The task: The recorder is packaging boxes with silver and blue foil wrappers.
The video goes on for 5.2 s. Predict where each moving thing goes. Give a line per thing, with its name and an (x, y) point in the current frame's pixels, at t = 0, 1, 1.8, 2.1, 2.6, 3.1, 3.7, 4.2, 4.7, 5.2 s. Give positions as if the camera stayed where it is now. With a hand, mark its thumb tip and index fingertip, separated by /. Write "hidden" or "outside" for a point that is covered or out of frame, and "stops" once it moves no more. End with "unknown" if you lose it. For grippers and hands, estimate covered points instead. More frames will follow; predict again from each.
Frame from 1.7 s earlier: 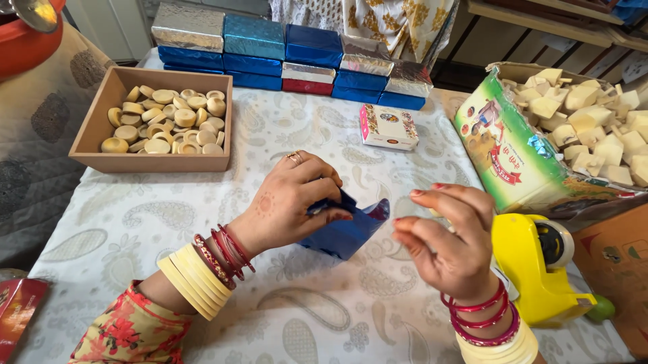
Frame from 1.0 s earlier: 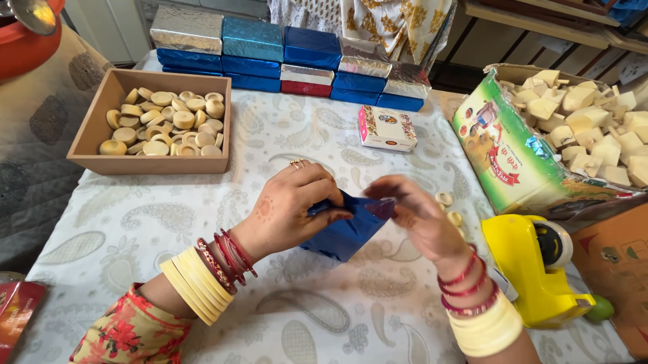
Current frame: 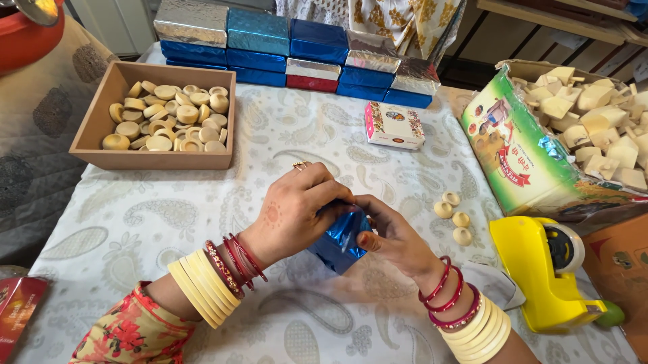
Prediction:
blue foil-wrapped box: (341, 239) (363, 233) (346, 228) (349, 235) (347, 231) (345, 235) (351, 237) (348, 237) (348, 234) (338, 234)
left hand: (345, 208)/(346, 198) (363, 232)/(357, 201) (343, 201)/(329, 196) (359, 224)/(347, 200) (350, 210)/(338, 197) (348, 208)/(339, 202) (365, 236)/(362, 192) (358, 228)/(355, 207) (358, 227)/(352, 215) (346, 211)/(333, 160)
right hand: (365, 238)/(343, 208) (381, 207)/(381, 193) (368, 221)/(378, 195) (392, 208)/(395, 198) (416, 187)/(390, 185) (365, 227)/(352, 199) (355, 240)/(344, 222) (355, 246)/(340, 224) (353, 240)/(344, 229) (355, 232)/(344, 216)

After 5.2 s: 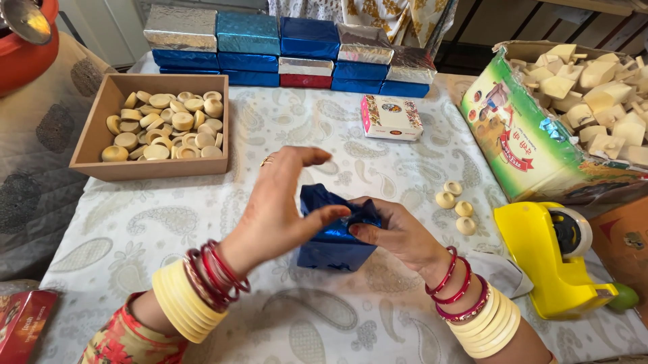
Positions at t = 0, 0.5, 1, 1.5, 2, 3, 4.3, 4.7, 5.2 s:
blue foil-wrapped box: (337, 233) (347, 218) (350, 220) (350, 226) (350, 225) (349, 218) (369, 244) (354, 274) (348, 260)
left hand: (342, 210)/(326, 159) (317, 203)/(329, 189) (346, 221)/(347, 198) (343, 211)/(344, 192) (343, 225)/(345, 206) (347, 231)/(330, 195) (341, 270)/(350, 235) (348, 314)/(363, 313) (343, 294)/(365, 286)
right hand: (354, 230)/(342, 214) (371, 218)/(367, 215) (370, 215)/(362, 203) (371, 221)/(360, 201) (366, 233)/(358, 203) (370, 241)/(361, 232) (355, 253)/(339, 221) (433, 220)/(433, 211) (618, 296)/(623, 292)

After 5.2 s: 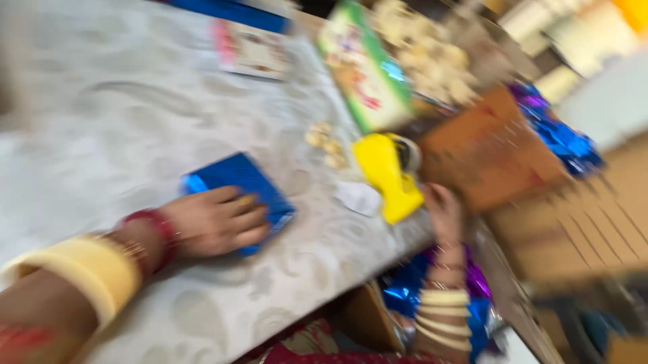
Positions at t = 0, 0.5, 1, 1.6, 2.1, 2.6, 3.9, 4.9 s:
blue foil-wrapped box: (238, 200) (232, 188) (220, 189) (213, 178) (216, 179) (239, 160) (220, 149) (229, 131)
left hand: (238, 237)/(261, 222) (227, 226)/(259, 216) (209, 230)/(244, 214) (211, 216)/(236, 205) (219, 211)/(239, 209) (233, 188)/(219, 151) (209, 148)/(189, 126) (230, 157)/(189, 114)
right hand: (427, 190)/(429, 187) (411, 185)/(406, 189) (430, 189)/(429, 184) (423, 206)/(436, 186) (420, 205)/(426, 195) (445, 218)/(452, 204) (253, 156)/(237, 142) (290, 116)/(266, 105)

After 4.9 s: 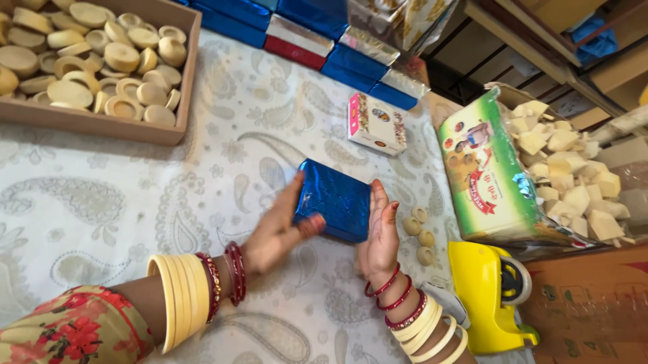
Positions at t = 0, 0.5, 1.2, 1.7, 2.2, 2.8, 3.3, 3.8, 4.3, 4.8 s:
blue foil-wrapped box: (334, 200) (334, 189) (439, 76) (407, 71) (402, 68) stops
white and pink floral box: (377, 124) (377, 124) (377, 124) (377, 124) (377, 124) (377, 124) (377, 124) (377, 124) (352, 113) (345, 149)
left hand: (328, 231)/(305, 173) (312, 228)/(289, 182) (310, 220)/(301, 184) (312, 215)/(308, 184) (314, 215)/(316, 190) (313, 212)/(314, 193) (313, 215)/(314, 194) (311, 218)/(311, 199) (306, 228)/(308, 211) (299, 240)/(299, 229)
right hand: (399, 203)/(375, 179) (373, 198)/(369, 171) (447, 97)/(458, 99) (429, 91)/(429, 88) (394, 85)/(409, 68) (366, 74)/(387, 57) (377, 76)/(397, 63) (371, 80)/(393, 59) (354, 97)/(354, 94) (353, 127)/(355, 125)

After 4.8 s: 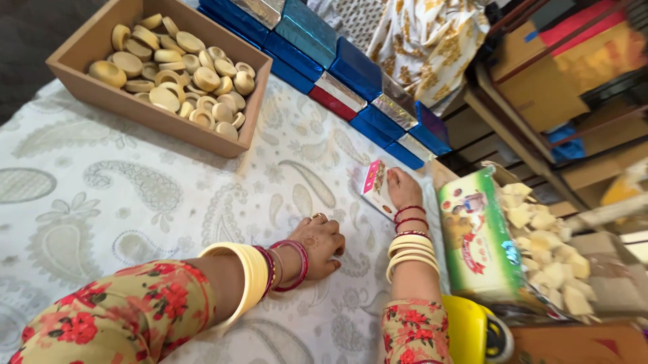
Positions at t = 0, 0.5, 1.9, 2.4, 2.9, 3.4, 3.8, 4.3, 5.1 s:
white and pink floral box: (383, 189) (367, 236) (382, 298) stops
blue and silver foil sheet: hidden hidden outside outside outside outside outside outside (384, 334)
left hand: (337, 266)/(337, 255) (331, 275)/(338, 254) (313, 251)/(315, 248) (319, 253)/(322, 247) (347, 281)/(348, 274) (366, 324)/(357, 319) (359, 299)/(353, 297) (354, 278)/(350, 283) (330, 213)/(329, 216)
right hand: (390, 172)/(390, 170) (379, 213)/(378, 209) outside outside outside (410, 340)/(400, 324) outside outside outside

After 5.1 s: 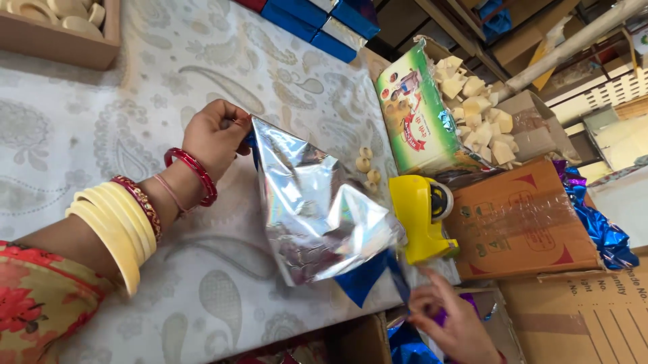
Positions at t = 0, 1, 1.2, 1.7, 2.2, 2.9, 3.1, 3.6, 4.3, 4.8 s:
white and pink floral box: (323, 190) (323, 190) (323, 190) (323, 190) (323, 190) (322, 188) (321, 195) (366, 155) (310, 164) (292, 185)
blue and silver foil sheet: (322, 212) (245, 180) (257, 225) (287, 232) (228, 170) (202, 157) (214, 155) (235, 145) (270, 195) (272, 193)
left hand: (248, 117)/(247, 121) (169, 86)/(177, 73) (194, 79)/(195, 88) (282, 195)/(264, 200) (198, 97)/(184, 76) (243, 205)/(247, 174) (253, 218)/(271, 167) (263, 179)/(257, 124) (270, 244)/(299, 224) (279, 308)/(315, 273)
right hand: (413, 318)/(423, 266) (346, 128)/(334, 117) (332, 140)/(311, 132) (299, 169)/(306, 161) (277, 218)/(266, 199) (322, 180)/(322, 163) (323, 195)/(323, 169) (376, 159)/(369, 145) (336, 159)/(327, 142) (313, 162)/(303, 159)

